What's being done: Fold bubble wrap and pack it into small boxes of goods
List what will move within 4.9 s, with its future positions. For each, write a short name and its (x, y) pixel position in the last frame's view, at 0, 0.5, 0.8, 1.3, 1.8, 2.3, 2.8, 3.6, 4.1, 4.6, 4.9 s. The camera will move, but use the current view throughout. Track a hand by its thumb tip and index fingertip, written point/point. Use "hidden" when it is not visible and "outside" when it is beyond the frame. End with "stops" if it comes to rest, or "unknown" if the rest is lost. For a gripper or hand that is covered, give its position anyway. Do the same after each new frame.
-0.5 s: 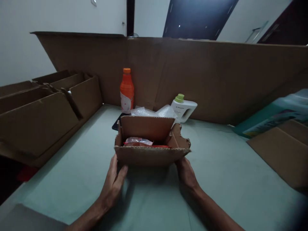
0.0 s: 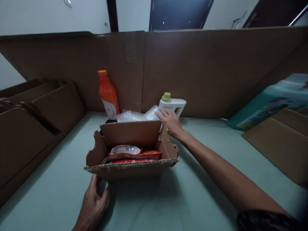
small cardboard box with red packets: (132, 155) (132, 155) (132, 155) (127, 172) (101, 162) (110, 159) stops
bubble wrap strip: (153, 114) (200, 135) (187, 181) stops
bubble wrap strip: hidden hidden hidden (155, 127) (155, 127) (162, 119) (167, 197) outside outside outside outside
left hand: (110, 182)/(105, 168) (110, 184)/(104, 169) (108, 186)/(102, 165) (103, 203)/(99, 180) (88, 188)/(81, 175) (94, 181)/(89, 171) (89, 186)/(78, 168) outside outside outside outside
right hand: (161, 121)/(155, 117) (209, 140)/(199, 140) (247, 203)/(241, 187) (165, 211)/(163, 177) (147, 209)/(144, 168) (171, 123)/(166, 114) outside outside outside/(149, 230) outside outside

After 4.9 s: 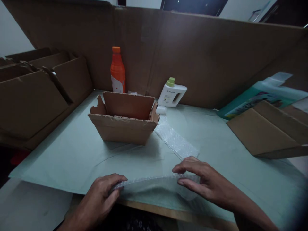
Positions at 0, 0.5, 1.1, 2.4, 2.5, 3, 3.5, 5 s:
bubble wrap strip: (177, 141) (177, 141) (177, 141) (158, 170) (158, 167) (154, 170) (131, 186) (130, 164)
bubble wrap strip: (152, 182) (146, 166) (146, 166) (158, 172) (157, 169) (154, 172) (129, 193) (131, 165)
left hand: (118, 186)/(127, 181) (105, 139)/(95, 127) (124, 128)/(120, 118) (144, 161)/(148, 147) (142, 161)/(146, 148) (139, 161)/(139, 160) (121, 188)/(124, 170) (113, 187)/(114, 170)
right hand: (179, 177)/(173, 172) (165, 147)/(161, 137) (167, 133)/(167, 122) (177, 164)/(172, 156) (177, 161)/(172, 154) (168, 161)/(165, 160) (128, 150)/(128, 155) (133, 168)/(130, 155)

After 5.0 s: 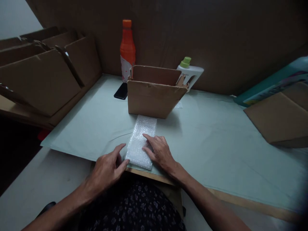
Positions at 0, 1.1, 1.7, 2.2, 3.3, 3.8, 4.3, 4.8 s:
bubble wrap strip: (142, 141) (145, 140) (148, 140) (150, 151) (183, 119) (170, 83) (160, 92) (167, 88)
bubble wrap strip: (142, 143) (145, 142) (148, 142) (150, 152) (183, 120) (170, 84) (160, 92) (167, 88)
left hand: (127, 158)/(127, 146) (136, 143)/(139, 137) (141, 135)/(140, 127) (142, 153)/(147, 127) (151, 123)/(151, 97) (147, 94)/(152, 96) (147, 93)/(152, 95) (128, 107)/(118, 91)
right hand: (144, 145)/(141, 134) (146, 161)/(144, 151) (153, 138)/(155, 129) (155, 159)/(152, 132) (192, 117)/(189, 118) (177, 85)/(180, 82) (163, 91)/(164, 92) (181, 109)/(184, 98)

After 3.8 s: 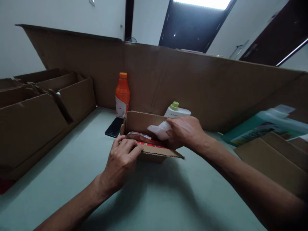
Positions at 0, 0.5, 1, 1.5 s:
small cardboard box with red packets: (148, 141) (148, 140) (147, 140) (148, 172)
bubble wrap strip: (160, 130) (150, 135) (157, 134) (164, 167)
bubble wrap strip: (160, 131) (150, 135) (157, 134) (164, 167)
left hand: (137, 150)/(142, 150) (137, 149)/(142, 149) (116, 158)/(105, 137) (121, 200)/(113, 171)
right hand: (167, 133)/(169, 130) (153, 135)/(154, 136) (174, 161)/(175, 146) (171, 201)/(171, 198)

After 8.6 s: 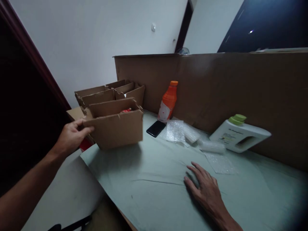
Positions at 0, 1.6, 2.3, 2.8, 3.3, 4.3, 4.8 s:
small cardboard box with red and gold snacks: (116, 124) (176, 141) (176, 141) (178, 142) (215, 146) (210, 142) (210, 142)
bubble wrap strip: (212, 147) (274, 173) (187, 219) (168, 208) (168, 208) (179, 215) (182, 221)
left hand: (96, 126)/(95, 126) (154, 154)/(151, 141) (183, 211)/(179, 207) (160, 155)/(156, 141) (185, 153)/(184, 136) (149, 209)/(152, 201) outside/(154, 221)
right hand: (187, 175)/(185, 167) (297, 183)/(293, 177) (250, 221)/(232, 208) (196, 171)/(199, 158) (226, 169)/(229, 167) (238, 214)/(230, 212) (206, 169)/(206, 161)

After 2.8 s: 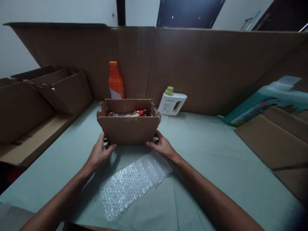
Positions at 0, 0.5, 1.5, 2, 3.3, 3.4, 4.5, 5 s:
small cardboard box with red and gold snacks: (129, 123) (157, 115) (153, 114) stops
bubble wrap strip: (135, 184) (135, 184) (142, 184) (146, 185) (143, 186) (142, 186) (142, 177) (138, 181)
left hand: (116, 143)/(110, 130) (139, 131)/(137, 116) (113, 200)/(116, 189) outside/(123, 203) outside/(140, 207) outside/(137, 202) (131, 198)/(135, 182) (129, 189)/(131, 176)
right hand: (148, 142)/(150, 130) (167, 130)/(170, 128) (174, 159)/(171, 159) (156, 136)/(155, 130) outside outside (149, 221)/(143, 208) (147, 207)/(144, 192)

